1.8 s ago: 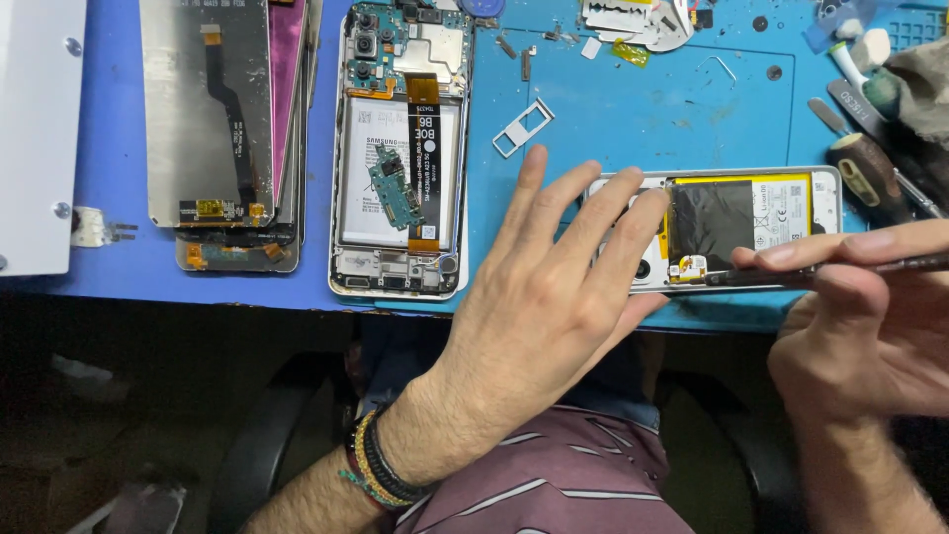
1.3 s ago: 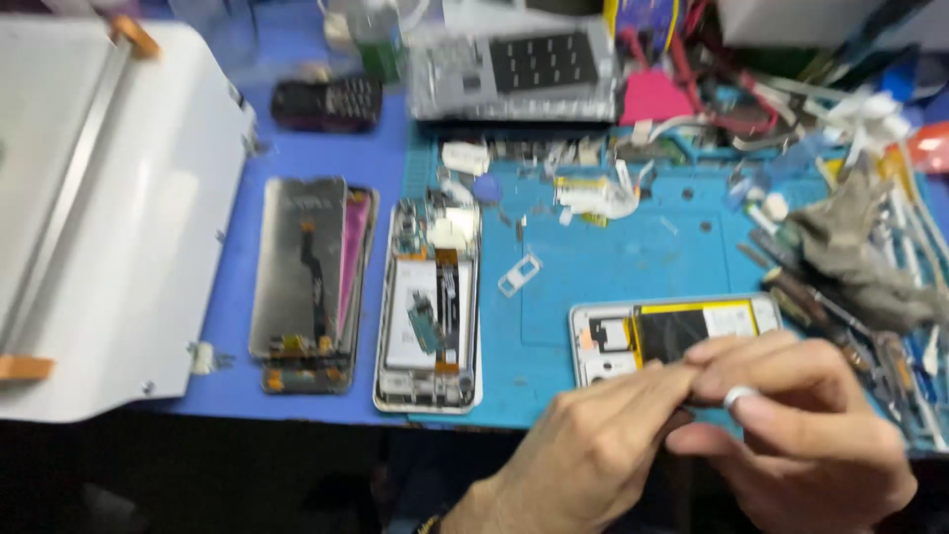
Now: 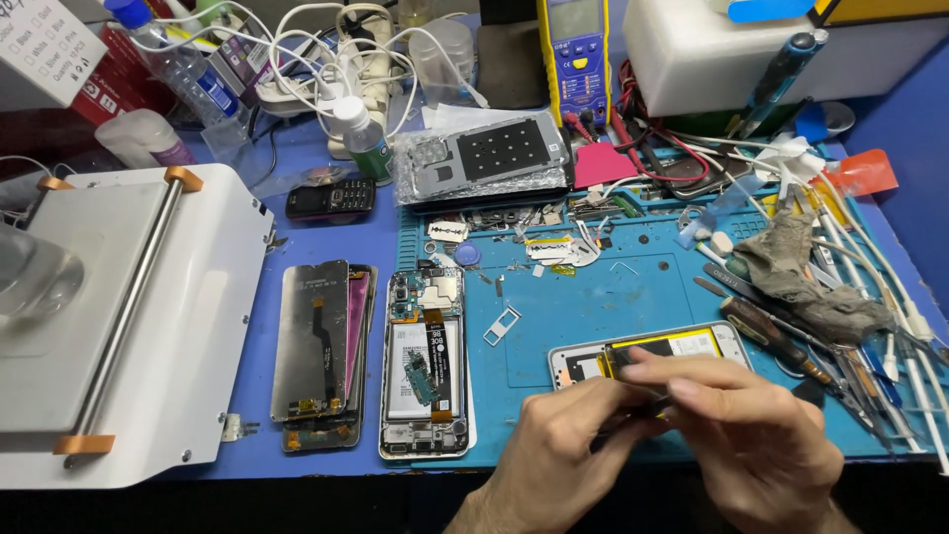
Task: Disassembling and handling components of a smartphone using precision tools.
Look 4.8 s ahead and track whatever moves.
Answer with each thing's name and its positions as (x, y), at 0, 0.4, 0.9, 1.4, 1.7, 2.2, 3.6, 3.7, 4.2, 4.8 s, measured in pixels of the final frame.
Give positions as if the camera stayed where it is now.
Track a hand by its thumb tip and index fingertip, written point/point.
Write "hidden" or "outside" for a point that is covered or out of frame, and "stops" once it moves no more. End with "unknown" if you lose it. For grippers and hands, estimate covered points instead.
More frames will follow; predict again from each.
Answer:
dark gray precision screwdriver: (647, 408) (641, 407) (645, 400) (655, 408) (652, 412) (694, 392) (762, 373) (762, 374) (772, 380) (647, 319)
left hand: (642, 430)/(648, 402) (612, 421)/(618, 405) (610, 424)/(612, 411) (611, 419)/(611, 414) (613, 421)/(611, 416) (617, 419)/(614, 414) (487, 136)/(476, 132) (483, 135)/(475, 136) (560, 235)/(539, 227) (595, 438)/(551, 341)
right hand: (671, 424)/(685, 398) (646, 441)/(664, 402) (671, 424)/(656, 392) (671, 426)/(679, 397) (663, 425)/(681, 397) (730, 382)/(777, 351) (787, 352)/(846, 319) (785, 352)/(842, 320) (804, 356)/(860, 324) (656, 300)/(679, 274)

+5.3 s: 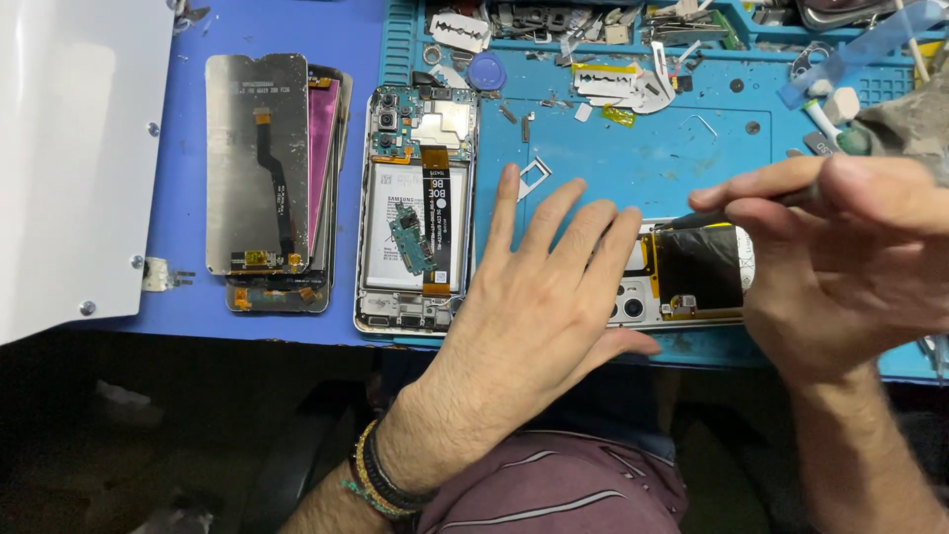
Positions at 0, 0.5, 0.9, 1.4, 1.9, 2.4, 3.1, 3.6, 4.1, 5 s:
white smartphone with yellow-edged battery: (697, 273) (694, 280) (694, 274) (685, 275) (681, 273) (680, 272) (682, 270) (680, 269) (707, 280) (726, 276)
dark gray precision screwdriver: (749, 209) (695, 219) (717, 206) (730, 201) (734, 205) (747, 192) (728, 199) (854, 207) (877, 252) (885, 250)
left hand: (653, 347)/(627, 209) (700, 235)/(692, 203) (671, 250)/(694, 187) (632, 235)/(652, 210) (622, 233)/(644, 205) (628, 230)/(638, 216) (639, 225)/(640, 212) (629, 232)/(631, 221) (645, 232)/(643, 231) outside
right hand: (749, 188)/(855, 160) (711, 217)/(741, 186) (711, 204)/(745, 154) (727, 224)/(774, 150) (752, 188)/(773, 139) (717, 209)/(766, 133) (719, 201)/(775, 152) (853, 191)/outside (887, 234)/outside (905, 230)/outside

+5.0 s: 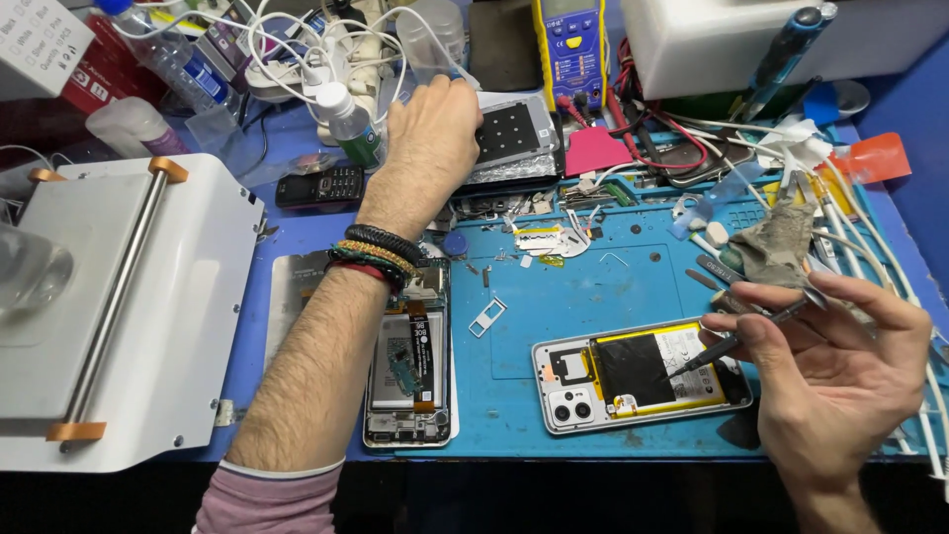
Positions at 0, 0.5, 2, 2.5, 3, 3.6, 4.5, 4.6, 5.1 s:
white smartphone with yellow-edged battery: (642, 375) (642, 375) (613, 400) (604, 394) (605, 390) (601, 390) (598, 388) stops
dark gray precision screwdriver: (740, 335) (827, 328) hidden hidden hidden hidden hidden hidden hidden
black curved tweezers: (730, 279) (730, 279) hidden hidden (622, 432) (616, 447) (590, 446) stops
left hand: (462, 134)/(464, 122) (518, 161)/(492, 119) (622, 469)/(552, 357) (616, 462)/(547, 348) (624, 447)/(549, 343) (609, 420)/(555, 345) (599, 421)/(546, 341) (591, 419)/(537, 334) (595, 434)/(543, 335)
right hand: (750, 320)/(827, 278) (871, 304)/(838, 274) unknown

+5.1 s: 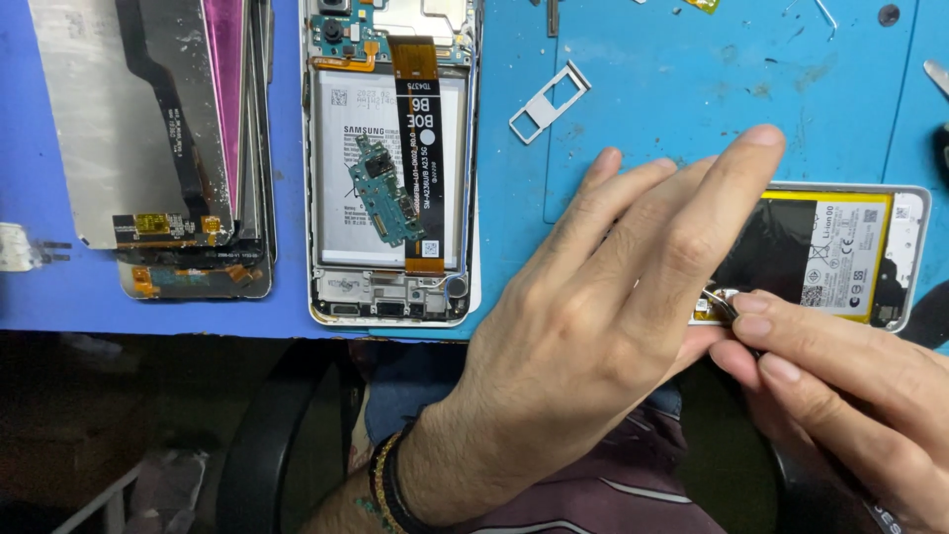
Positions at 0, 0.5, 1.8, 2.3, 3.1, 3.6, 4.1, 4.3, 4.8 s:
black curved tweezers: (816, 420) (838, 408) (830, 410) (830, 431) (827, 422) (833, 417) (831, 417) (832, 410) (834, 404)
left hand: (724, 325)/(756, 163) (731, 343)/(762, 158) (727, 343)/(757, 163) (716, 329)/(756, 161) (744, 326)/(774, 155) (721, 335)/(764, 163) (710, 293)/(772, 161) (707, 288)/(779, 158) (731, 317)/(772, 176)
right hand: (736, 390)/(773, 363) (748, 370)/(808, 366) (751, 378)/(805, 365) (726, 362)/(751, 344) (746, 334)/(777, 353) (737, 348)/(776, 348) (730, 335)/(752, 343) (739, 331)/(769, 344) (742, 335)/(772, 348)

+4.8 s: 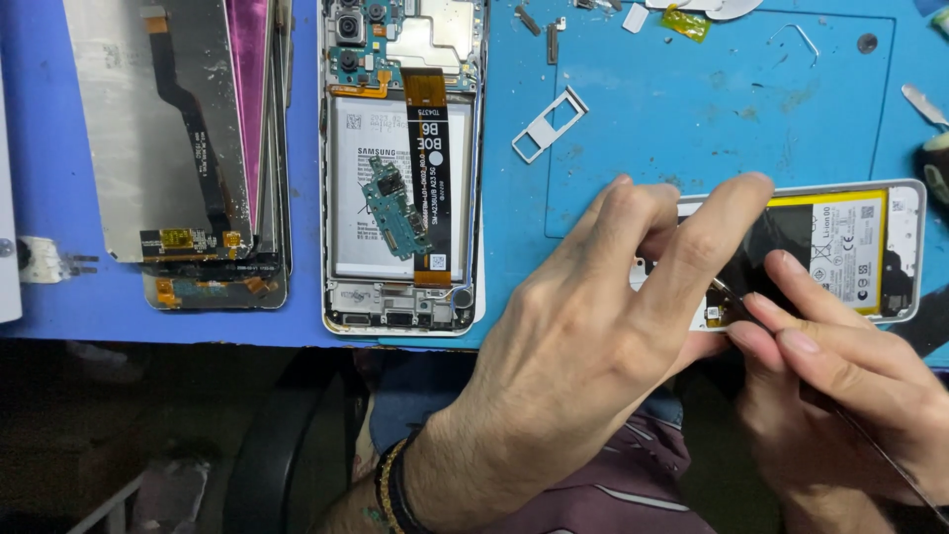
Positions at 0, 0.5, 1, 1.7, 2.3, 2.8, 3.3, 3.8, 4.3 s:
white smartphone with yellow-edged battery: (764, 257) (765, 259) (769, 260) (775, 264) (781, 269) (788, 271) (805, 276) (850, 267) (859, 260)
black curved tweezers: (830, 403) (839, 390) (857, 372) (879, 348) (889, 340) (917, 325) outside outside outside
strip of yellow tape: hidden (724, 267) (731, 253) (754, 228) (759, 214) (789, 193) (865, 220) (901, 239) (905, 244)
left hand: (725, 318)/(756, 183) (705, 334)/(740, 214) (707, 337)/(743, 219) (707, 342)/(751, 217) (709, 347)/(747, 215) (716, 347)/(747, 215) (727, 348)/(768, 185) (784, 343)/(813, 210) (794, 337)/(808, 223)
right hand: (739, 338)/(768, 350) (757, 325)/(796, 335) (781, 298)/(831, 320) (811, 267)/(860, 294) (830, 264)/(887, 289) (886, 278)/(929, 294) (902, 315)/outside (865, 353)/(935, 344) (871, 345)/outside

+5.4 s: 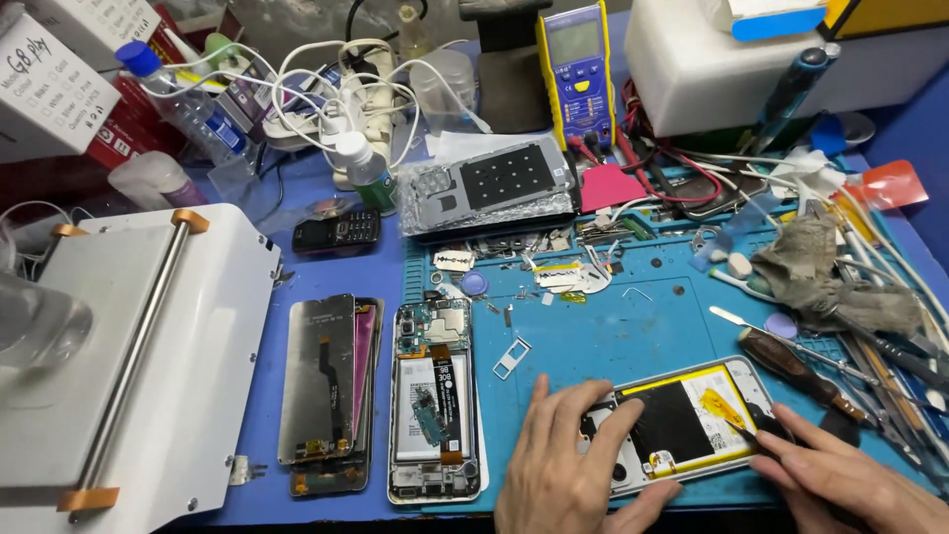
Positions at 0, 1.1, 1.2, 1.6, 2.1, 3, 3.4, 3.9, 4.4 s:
black curved tweezers: (808, 482) (843, 515) (843, 516) (834, 521) outside outside outside outside outside
strip of yellow tape: (721, 406) (715, 412) (713, 413) (707, 416) (708, 434) (710, 444) (709, 455) stops
right hand: (781, 488)/(780, 456) (755, 466)/(800, 471) (754, 466)/(797, 470) (748, 470)/(776, 462) (759, 495)/(770, 472) (751, 501)/(794, 491) (754, 493)/(784, 494) (756, 521)/(791, 506) (755, 501)/(773, 499)

